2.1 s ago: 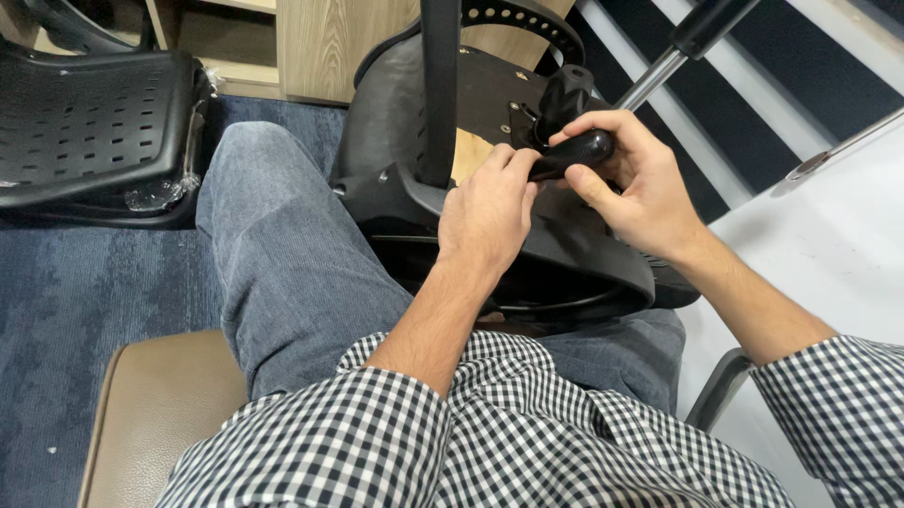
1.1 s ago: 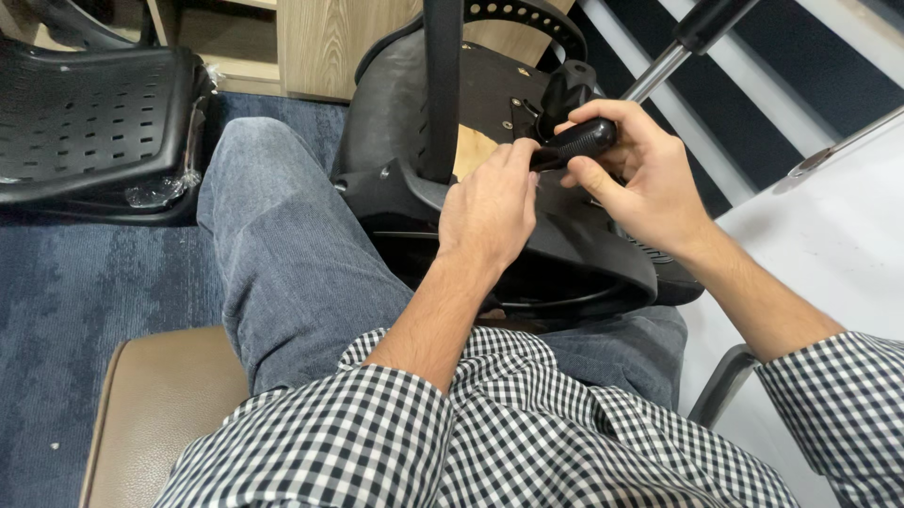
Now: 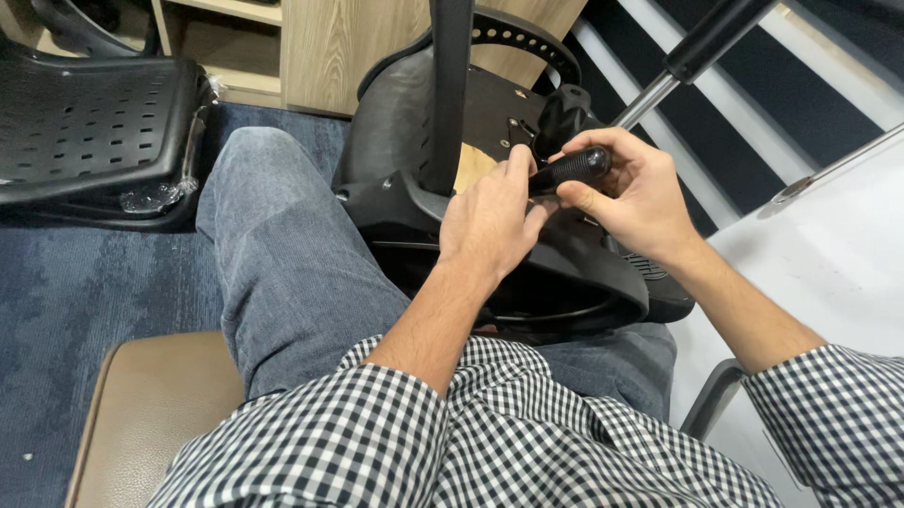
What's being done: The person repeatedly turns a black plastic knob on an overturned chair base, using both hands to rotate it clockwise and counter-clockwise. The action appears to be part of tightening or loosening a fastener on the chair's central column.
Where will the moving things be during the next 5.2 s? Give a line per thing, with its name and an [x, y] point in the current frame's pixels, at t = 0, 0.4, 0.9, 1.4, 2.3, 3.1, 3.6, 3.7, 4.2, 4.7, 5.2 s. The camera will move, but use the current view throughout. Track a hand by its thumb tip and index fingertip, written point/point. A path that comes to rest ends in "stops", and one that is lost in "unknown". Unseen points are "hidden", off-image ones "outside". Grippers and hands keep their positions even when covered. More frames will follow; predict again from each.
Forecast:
left hand: [547, 209]/[523, 176] [541, 195]/[529, 165] [543, 195]/[537, 168] [538, 187]/[532, 167] [547, 191]/[532, 168] [541, 195]/[536, 166] [545, 202]/[534, 176] [544, 196]/[536, 171] [536, 196]/[536, 165] [541, 196]/[540, 169] [543, 200]/[542, 169]
right hand: [560, 189]/[565, 147] [565, 184]/[567, 142] [572, 186]/[570, 148] [571, 181]/[573, 141] [573, 191]/[576, 142] [567, 196]/[573, 146] [567, 188]/[586, 153] [572, 198]/[577, 151] [567, 191]/[571, 141] [573, 199]/[580, 150] [564, 197]/[572, 151]

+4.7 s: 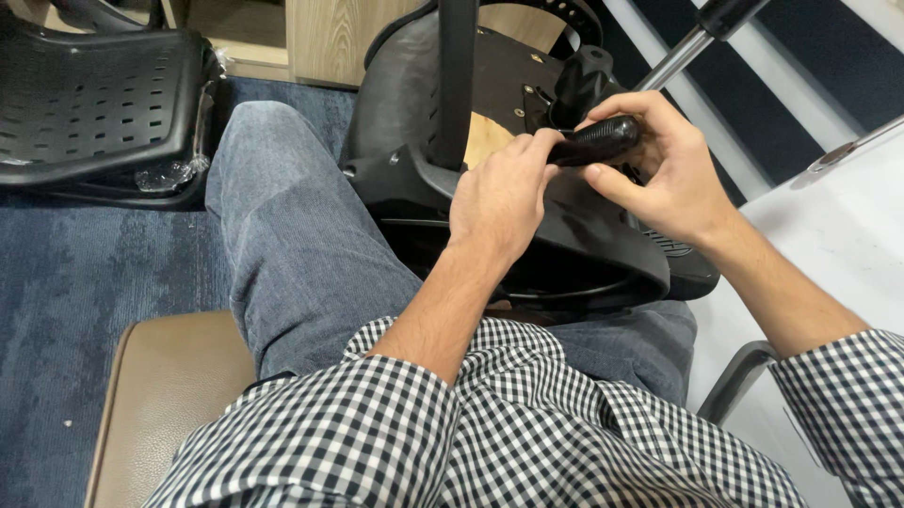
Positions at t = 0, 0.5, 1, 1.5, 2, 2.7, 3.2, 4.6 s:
black ribbed-handle screwdriver: [590, 144] [588, 148] [592, 153] [591, 145] [592, 146] [567, 117] [568, 117] [580, 153]
left hand: [557, 171]/[556, 141] [559, 176]/[558, 142] [561, 181]/[557, 149] [555, 168]/[554, 143] [557, 178]/[555, 147] [541, 145]/[535, 113] [545, 151]/[534, 121] [555, 174]/[549, 147]
right hand: [592, 175]/[602, 120] [582, 173]/[593, 121] [582, 176]/[596, 127] [586, 164]/[592, 121] [582, 165]/[593, 117] [562, 138]/[576, 87] [556, 134]/[575, 90] [578, 173]/[591, 130]

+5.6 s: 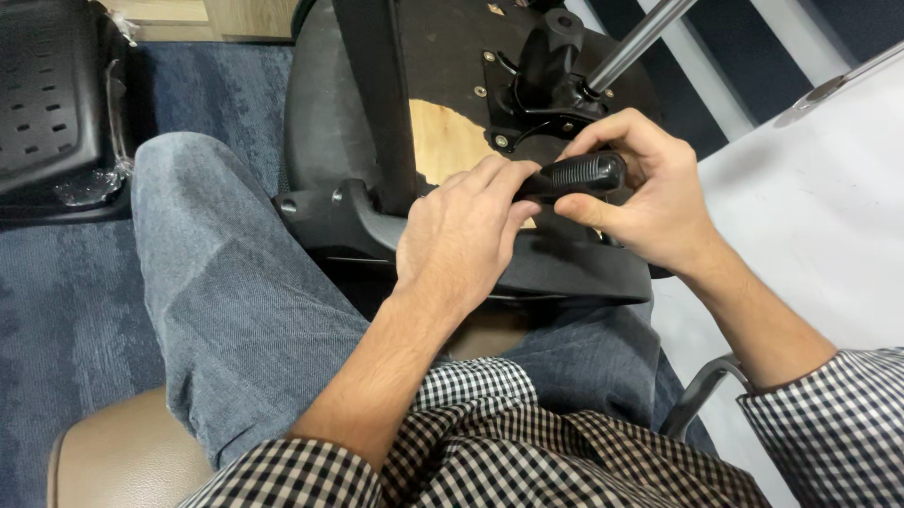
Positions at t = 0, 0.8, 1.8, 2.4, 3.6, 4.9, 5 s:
left hand: [537, 207]/[531, 168] [534, 208]/[527, 154] [542, 216]/[530, 170] [530, 203]/[526, 159] [529, 204]/[521, 164] [534, 202]/[528, 144] [534, 207]/[526, 162]
right hand: [558, 202]/[575, 148] [561, 186]/[575, 135] [554, 202]/[580, 139] [551, 202]/[560, 138] [555, 194]/[581, 136] [562, 183]/[587, 129] [557, 189]/[582, 133]

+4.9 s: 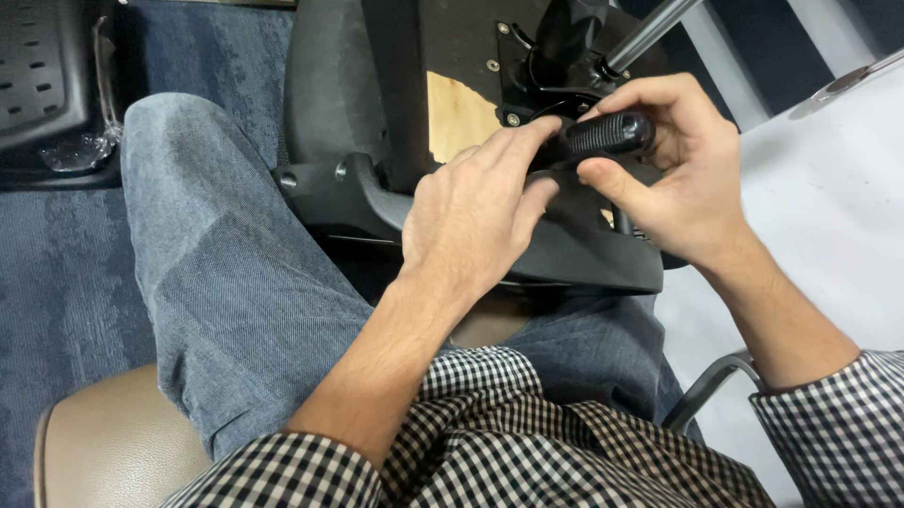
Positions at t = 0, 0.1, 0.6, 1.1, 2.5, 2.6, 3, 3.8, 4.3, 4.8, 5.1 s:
black ribbed-handle screwdriver: [585, 141] [586, 150] [587, 154] [584, 157] [582, 148] [579, 143] [582, 146] [583, 154] [584, 148] [584, 147] [578, 161]
left hand: [550, 186]/[547, 123] [548, 192]/[542, 143] [554, 189]/[546, 141] [550, 186]/[546, 139] [541, 182]/[545, 123] [540, 181]/[543, 122] [548, 180]/[547, 122] [553, 186]/[546, 136] [549, 178]/[545, 133] [549, 177]/[546, 127] [549, 194]/[544, 147]
right hand: [581, 167]/[612, 110] [575, 173]/[606, 114] [574, 175]/[604, 117] [576, 186]/[600, 123] [580, 189]/[610, 114] [599, 175]/[622, 109] [597, 176]/[619, 113] [584, 185]/[604, 116] [590, 190]/[607, 120] [597, 175]/[606, 118] [570, 186]/[598, 121]

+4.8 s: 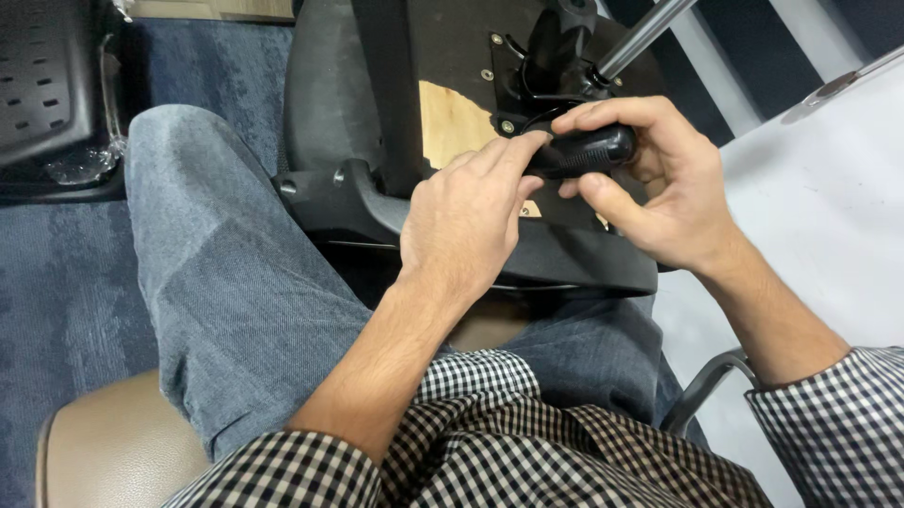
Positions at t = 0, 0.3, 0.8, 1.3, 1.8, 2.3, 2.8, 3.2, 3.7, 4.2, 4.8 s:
black ribbed-handle screwdriver: [575, 152] [569, 166] [570, 164] [568, 160] [577, 159] [577, 158] [574, 151] [576, 156] [573, 149] [573, 156] [569, 170]
left hand: [542, 182]/[538, 134] [542, 199]/[537, 153] [543, 194]/[534, 152] [535, 192]/[536, 148] [546, 183]/[542, 140] [548, 188]/[545, 136] [542, 184]/[542, 129] [547, 182]/[542, 120] [547, 181]/[547, 121] [545, 184]/[539, 144] [547, 197]/[543, 146]
right hand: [587, 179]/[595, 123] [562, 190]/[588, 127] [563, 188]/[579, 122] [560, 194]/[587, 132] [572, 191]/[585, 133] [576, 202]/[589, 133] [585, 196]/[593, 128] [580, 197]/[589, 130] [574, 187]/[594, 125] [560, 187]/[587, 122] [556, 202]/[577, 133]

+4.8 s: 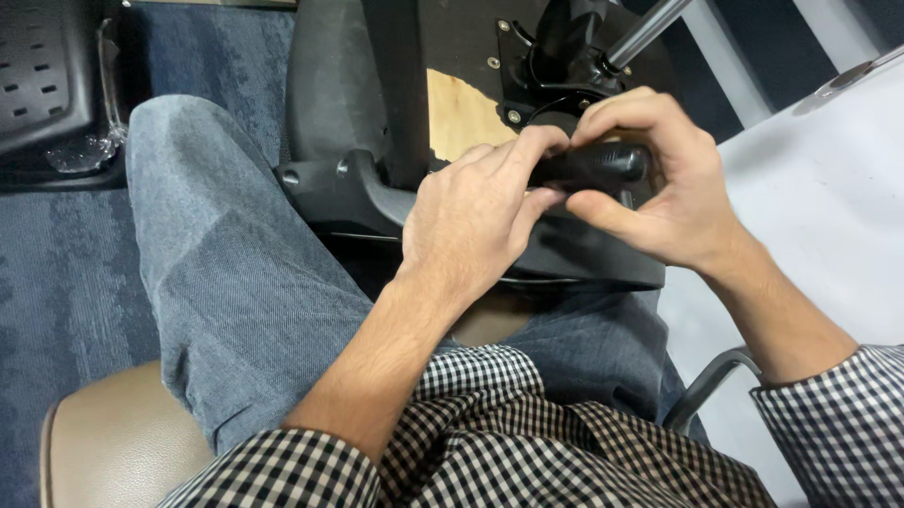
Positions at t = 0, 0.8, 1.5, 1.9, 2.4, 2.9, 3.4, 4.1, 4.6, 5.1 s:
black ribbed-handle screwdriver: [583, 165] [581, 149] [578, 159] [581, 139] [583, 147] [583, 150] [587, 156] [584, 179] [586, 153] [586, 161]
left hand: [559, 192]/[557, 139] [556, 197]/[544, 98] [538, 188]/[531, 95] [543, 178]/[540, 110] [562, 189]/[545, 123] [558, 178]/[547, 135] [563, 185]/[556, 139] [559, 206]/[550, 153] [565, 183]/[556, 131] [563, 194]/[558, 139]
right hand: [568, 197]/[593, 126] [579, 175]/[612, 112] [563, 192]/[611, 125] [582, 171]/[607, 107] [574, 179]/[598, 120] [580, 175]/[608, 117] [587, 186]/[601, 120] [575, 216]/[587, 146] [580, 186]/[609, 118] [567, 199]/[602, 113]

